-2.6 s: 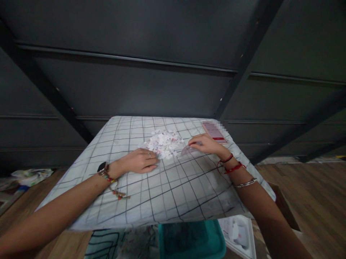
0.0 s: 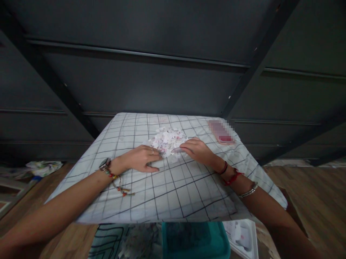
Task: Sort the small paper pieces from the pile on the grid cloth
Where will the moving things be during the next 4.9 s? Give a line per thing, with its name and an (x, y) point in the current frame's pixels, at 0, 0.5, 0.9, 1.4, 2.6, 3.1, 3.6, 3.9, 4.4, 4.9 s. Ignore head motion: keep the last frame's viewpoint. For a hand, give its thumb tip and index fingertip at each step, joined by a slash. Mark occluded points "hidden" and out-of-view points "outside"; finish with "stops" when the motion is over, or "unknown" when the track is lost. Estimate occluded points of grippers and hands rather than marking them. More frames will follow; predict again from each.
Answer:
translucent pink plastic scraper: (179, 150) (177, 150) (178, 154) (179, 155) (183, 150) (187, 151) (188, 153) (177, 161) (170, 153) (167, 158)
small bunch of white paper pieces: (174, 158) (174, 158) (172, 160) (171, 161) (170, 161) (170, 161) (170, 161) (170, 161) (161, 166) (160, 169)
left hand: (159, 170)/(161, 162) (157, 174)/(160, 162) (158, 173)/(161, 162) (158, 173)/(161, 162) (158, 173)/(161, 162) (157, 173)/(161, 162) (158, 173)/(161, 163) (154, 174)/(156, 163) (147, 175)/(144, 165) (145, 174)/(140, 164)
right hand: (183, 150)/(181, 151) (182, 150)/(180, 150) (183, 153)/(180, 153) (184, 153)/(182, 155) (187, 149)/(184, 150) (195, 147)/(192, 149) (196, 152)/(195, 155) (184, 160)/(184, 161) (175, 155)/(175, 156) (172, 157)/(172, 158)

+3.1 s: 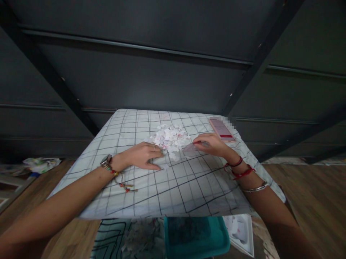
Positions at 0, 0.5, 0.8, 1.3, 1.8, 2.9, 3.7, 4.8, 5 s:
translucent pink plastic scraper: (189, 148) (190, 150) (179, 158) (172, 150) (169, 155) (164, 156) (159, 158) (137, 157) (135, 162)
small bunch of white paper pieces: (174, 156) (174, 156) (174, 156) (165, 163) (164, 165) (162, 165) (159, 167) hidden hidden
left hand: (160, 169)/(163, 159) (160, 170)/(163, 160) (157, 170)/(158, 160) (149, 171)/(146, 161) (147, 171)/(142, 161) (143, 165)/(135, 158) (135, 174)/(136, 161) (116, 157)/(122, 155) (115, 157)/(121, 155)
right hand: (197, 145)/(194, 146) (198, 149)/(198, 152) (187, 157)/(186, 158) (178, 152)/(177, 153) (174, 154)/(174, 155) (169, 157)/(169, 156) (164, 157)/(164, 158) (140, 157)/(143, 158) (140, 162)/(141, 162)

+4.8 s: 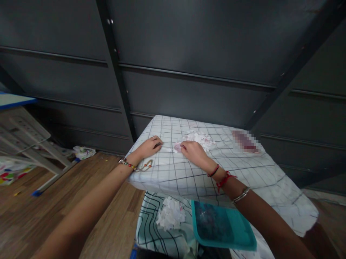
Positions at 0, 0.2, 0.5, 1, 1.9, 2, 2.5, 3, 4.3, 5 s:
translucent pink plastic scraper: (178, 147) (177, 151) (173, 147) (170, 154) (188, 153) (188, 152) (190, 146) (193, 153) (202, 156) (185, 157)
small bunch of white paper pieces: hidden hidden hidden hidden (192, 159) (192, 159) (192, 159) (192, 159) (188, 165) (182, 168)
left hand: (161, 146)/(164, 146) (160, 146)/(163, 146) (160, 145)/(163, 146) (160, 145)/(163, 145) (160, 145)/(163, 146) (160, 145)/(163, 146) (160, 145)/(163, 145) (160, 145)/(163, 145) (166, 160)/(171, 147) (167, 159)/(171, 147)
right hand: (181, 147)/(181, 149) (181, 151)/(181, 152) (177, 148)/(176, 149) (176, 154)/(175, 156) (192, 149)/(190, 151) (193, 149)/(191, 150) (195, 145)/(194, 146) (199, 151)/(196, 152) (204, 157)/(205, 162) (189, 159)/(189, 162)

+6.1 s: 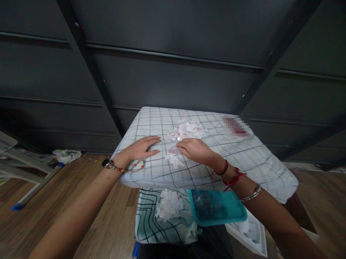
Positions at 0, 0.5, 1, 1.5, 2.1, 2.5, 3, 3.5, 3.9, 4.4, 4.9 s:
translucent pink plastic scraper: (175, 151) (184, 140) (171, 160) (176, 158) (169, 172) (170, 187) (196, 142) (191, 137) (199, 135) (202, 138) (205, 137)
small bunch of white paper pieces: (175, 160) (174, 161) (175, 165) (176, 166) (169, 179) (169, 197) hidden hidden hidden hidden hidden
left hand: (159, 153)/(162, 141) (159, 155)/(163, 141) (159, 155)/(163, 141) (159, 155)/(163, 141) (159, 155)/(162, 141) (159, 155)/(163, 141) (159, 155)/(164, 142) (161, 146)/(162, 142) (181, 143)/(183, 141) (189, 167)/(202, 159) (188, 167)/(201, 158)
right hand: (182, 146)/(178, 149) (188, 142)/(185, 143) (177, 158)/(175, 160) (185, 156)/(181, 158) (176, 173)/(176, 176) (180, 186)/(178, 190) (201, 140)/(198, 141) (197, 134)/(195, 137) (205, 133)/(203, 136) (208, 135)/(206, 138) (212, 136)/(210, 140)

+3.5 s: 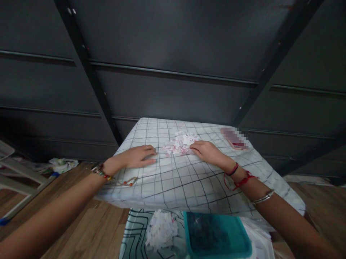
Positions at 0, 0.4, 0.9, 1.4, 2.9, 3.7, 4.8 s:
translucent pink plastic scraper: (187, 151) (195, 149) (199, 152) (201, 151) (202, 148) (203, 147) (206, 149)
left hand: (154, 161)/(157, 156) (176, 157)/(178, 155) (183, 185)/(197, 176) stops
right hand: (193, 148)/(191, 151) (201, 147)/(199, 150) (204, 149)/(202, 152) (208, 150)/(206, 154) (209, 148)/(206, 150) (208, 146)/(206, 148) (210, 146)/(208, 148)

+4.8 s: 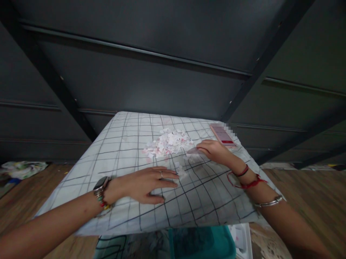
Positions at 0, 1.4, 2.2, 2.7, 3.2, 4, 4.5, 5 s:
translucent pink plastic scraper: (193, 151) (193, 148) (188, 145) (192, 153) (196, 147) (201, 147) (203, 144) (201, 148)
right hand: (198, 148)/(196, 150) (202, 148)/(198, 149) (199, 148)/(194, 150) (203, 151)/(200, 155) (203, 146)/(200, 148) (208, 147)/(205, 147) (209, 144)/(207, 145) (208, 147)/(205, 148)

